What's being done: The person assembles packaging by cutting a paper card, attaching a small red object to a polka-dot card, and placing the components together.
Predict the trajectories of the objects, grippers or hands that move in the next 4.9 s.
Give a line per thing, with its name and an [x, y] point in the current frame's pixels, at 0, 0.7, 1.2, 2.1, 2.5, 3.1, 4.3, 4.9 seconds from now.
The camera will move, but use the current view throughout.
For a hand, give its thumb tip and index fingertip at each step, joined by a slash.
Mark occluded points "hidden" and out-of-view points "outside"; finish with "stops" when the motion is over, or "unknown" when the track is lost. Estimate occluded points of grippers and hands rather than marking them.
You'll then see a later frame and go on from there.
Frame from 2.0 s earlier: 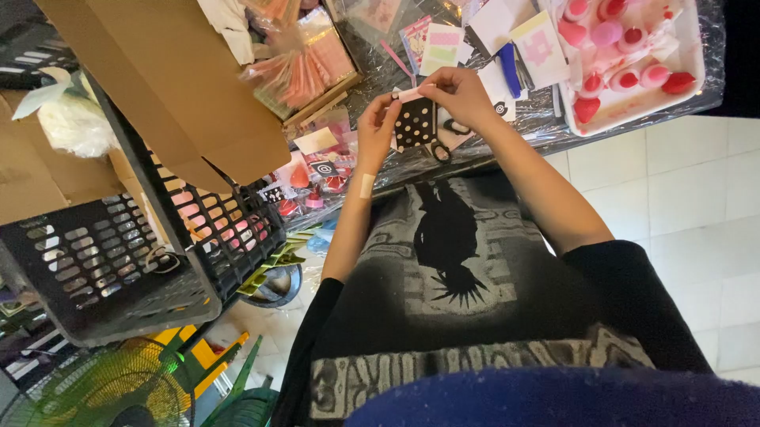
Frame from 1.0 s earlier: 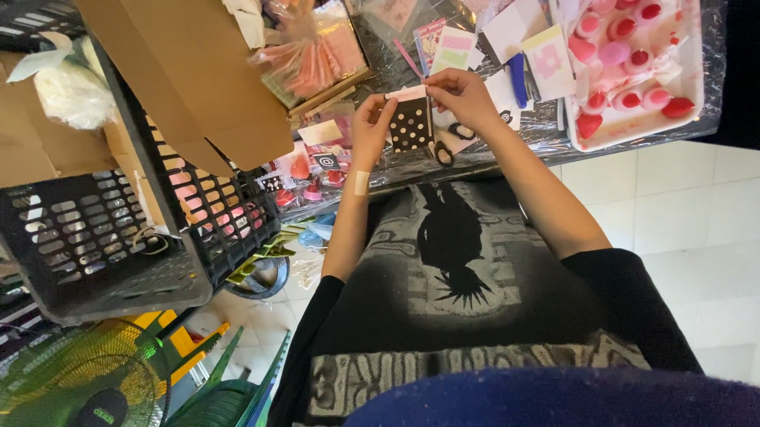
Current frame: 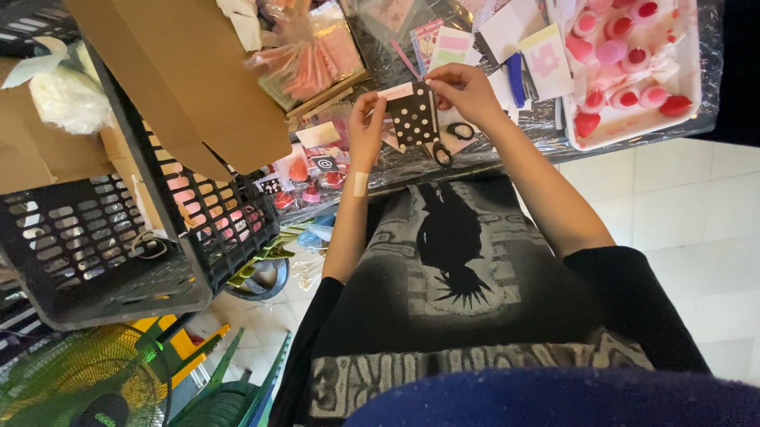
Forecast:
black polka-dot card with white back in clear sleeve: [413, 115] [500, 49] [451, 95] [433, 92] [432, 94] [435, 94] [429, 92] [423, 91]
small pink paper strip: [395, 91] [406, 75] [411, 85] stops
left hand: [382, 100]/[382, 94] [395, 81]/[390, 72] [435, 98]/[432, 82] [424, 95]/[411, 74] [421, 97]/[409, 78] [416, 99]/[417, 87] [408, 98]/[415, 100] [405, 99]/[410, 104]
right hand: [432, 83]/[427, 78] [545, 38]/[543, 29] [485, 71]/[479, 66] [462, 78]/[452, 75] [462, 77]/[451, 72] [462, 79]/[452, 76] [470, 69]/[457, 68] [451, 92]/[449, 89]

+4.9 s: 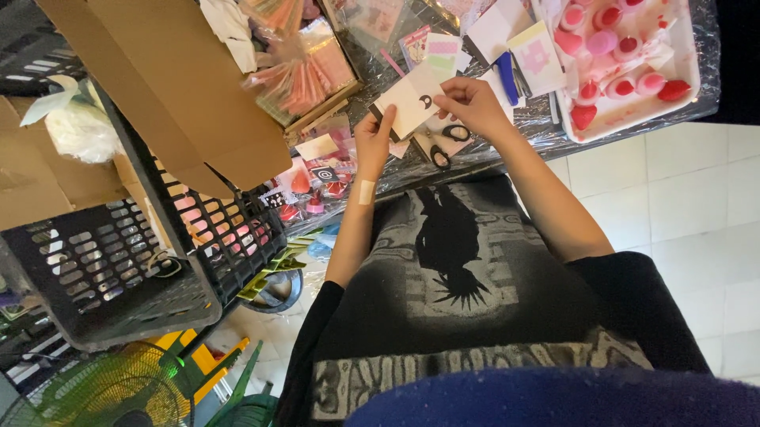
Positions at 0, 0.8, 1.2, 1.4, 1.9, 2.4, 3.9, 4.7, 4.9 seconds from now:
black polka-dot card with white back in clear sleeve: [410, 101] [409, 102] [361, 89] [369, 90] [401, 92] [404, 88] [396, 80] [411, 64] [408, 64]
small red strawberry-shaped object: hidden hidden [436, 102] [439, 100] hidden hidden [413, 86] [426, 75] [420, 82]
left hand: [392, 109]/[398, 114] [394, 113]/[398, 109] [349, 106]/[355, 105] [356, 107]/[358, 101] [387, 116]/[396, 102] [389, 115]/[399, 103] [392, 113]/[386, 83] [388, 93]/[387, 78] [386, 93]/[387, 83]
right hand: [436, 100]/[435, 97] [436, 100]/[434, 96] [436, 121]/[440, 89] [433, 115]/[437, 89] [423, 107]/[418, 88] [419, 104]/[406, 90] [422, 87]/[408, 79] [434, 78]/[427, 62] [426, 89]/[423, 70]

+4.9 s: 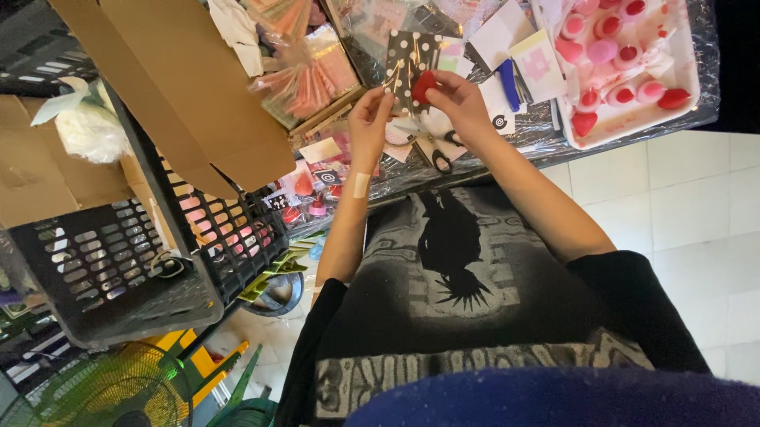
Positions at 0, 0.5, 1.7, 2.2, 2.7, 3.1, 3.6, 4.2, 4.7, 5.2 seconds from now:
black polka-dot card with white back in clear sleeve: [412, 69] [403, 64] [437, 71] [407, 80] [408, 77] [410, 80] [406, 83] [407, 81] [404, 95] [386, 110]
small red strawberry-shaped object: [424, 87] [418, 91] [452, 82] [430, 88] [427, 94] [426, 98] [424, 101] [421, 104] [429, 104] [450, 110]
left hand: [389, 97]/[391, 88] [402, 103]/[400, 95] [460, 128]/[438, 90] [400, 97]/[401, 88] [404, 97]/[408, 104] [402, 99]/[409, 101] [397, 99]/[405, 92] [398, 100]/[403, 107] [407, 104]/[406, 103] [381, 111]/[381, 103]
right hand: [430, 93]/[426, 75] [431, 85]/[415, 80] [463, 68]/[436, 79] [441, 81]/[428, 76] [433, 90]/[424, 82] [431, 94]/[422, 86] [425, 109]/[421, 88] [424, 106]/[429, 99] [433, 105]/[439, 99] [447, 119]/[458, 103]

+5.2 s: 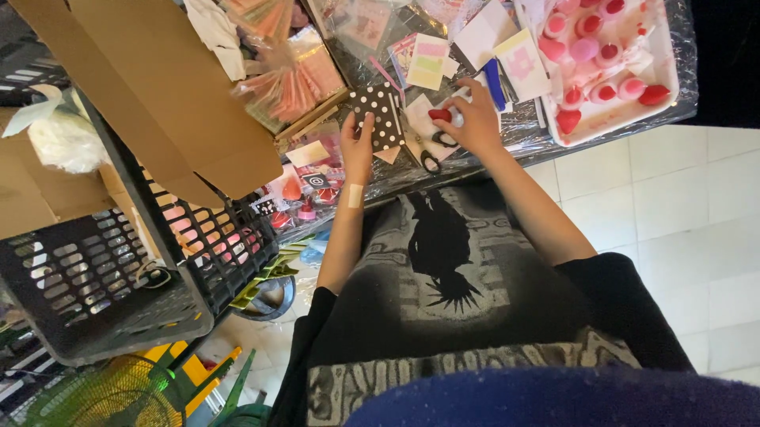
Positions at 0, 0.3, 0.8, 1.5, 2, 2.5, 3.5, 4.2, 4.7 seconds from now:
black polka-dot card with white back in clear sleeve: [375, 115] [375, 117] [360, 119] [378, 124] [369, 115] [368, 119] [390, 116] [392, 116] [393, 124]
black-handled scissors: [418, 139] [418, 139] [418, 139] [410, 151] [423, 163] [420, 114] [443, 92] [439, 89] [388, 88]
left hand: [370, 116]/[370, 108] [372, 118]/[371, 110] [350, 122]/[353, 112] [374, 127]/[354, 101] [353, 117]/[358, 109] [360, 123]/[351, 105] [386, 127]/[386, 121] [391, 132]/[389, 122] [397, 143]/[391, 133]
right hand: [436, 123]/[447, 108] [436, 114]/[444, 107] [542, 80]/[545, 77] [433, 160]/[430, 131] [462, 161]/[434, 130] [429, 137]/[420, 112] [423, 104]/[431, 88] [447, 122]/[468, 95] [437, 119]/[459, 85]

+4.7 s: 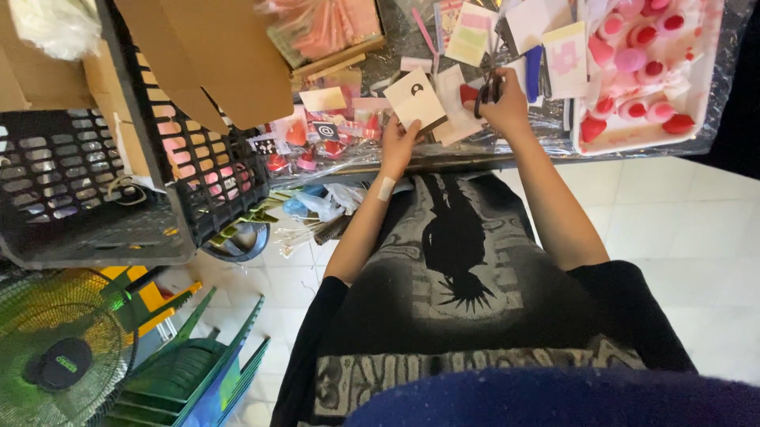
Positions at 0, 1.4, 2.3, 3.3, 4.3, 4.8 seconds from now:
black polka-dot card with white back in clear sleeve: [416, 101] [424, 98] [399, 92] [432, 79] [438, 71] [407, 80]
black-handled scissors: [490, 74] [481, 81] [459, 82] [494, 53] [506, 48] [487, 78]
left hand: [417, 122]/[412, 110] [431, 116]/[402, 90] [398, 111]/[393, 95] [428, 92]/[427, 74] [421, 77]/[423, 72] [392, 87]/[396, 85]
right hand: [465, 105]/[495, 73] [450, 111]/[477, 83] [440, 112]/[469, 82] [466, 59]/[486, 43] [478, 63]/[491, 49] [490, 80]/[496, 69]

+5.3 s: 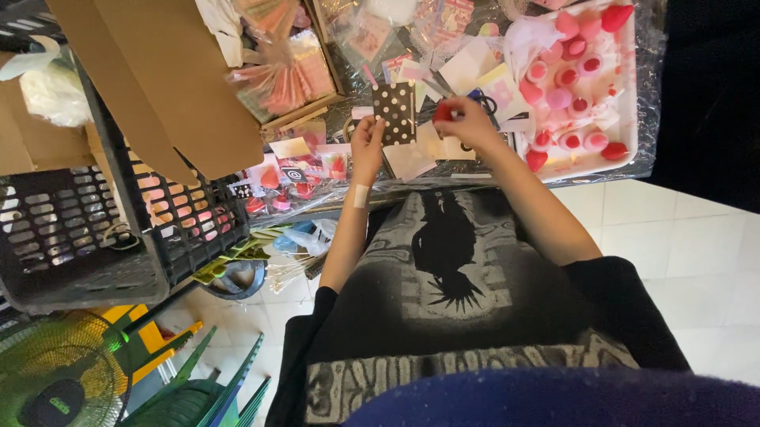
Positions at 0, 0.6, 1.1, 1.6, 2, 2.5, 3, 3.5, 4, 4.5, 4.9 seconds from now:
black polka-dot card with white back in clear sleeve: [394, 114] [406, 99] [404, 99] [401, 101] [401, 102] [397, 104] [377, 116] [401, 121] [385, 111] [395, 114] [401, 112]
small red strawberry-shaped object: [443, 113] [414, 120] [411, 121] [408, 122] [407, 122] [408, 132] [419, 143] stops
left hand: [382, 121]/[384, 119] [396, 116]/[398, 114] [394, 118]/[398, 116] [390, 119]/[395, 117] [390, 121]/[393, 116] [387, 120]/[390, 118] [370, 125]/[368, 121] [400, 132]/[377, 114] [375, 116]/[375, 112] [383, 122]/[384, 116] [389, 119]/[391, 113]
right hand: [437, 125]/[442, 104] [409, 134]/[424, 111] [408, 135]/[418, 115] [406, 135]/[416, 116] [405, 134]/[416, 114] [407, 148]/[411, 122] [418, 157]/[419, 133] [423, 118]/[416, 115] [440, 114]/[441, 109] [425, 107]/[426, 103] [429, 106]/[431, 84]

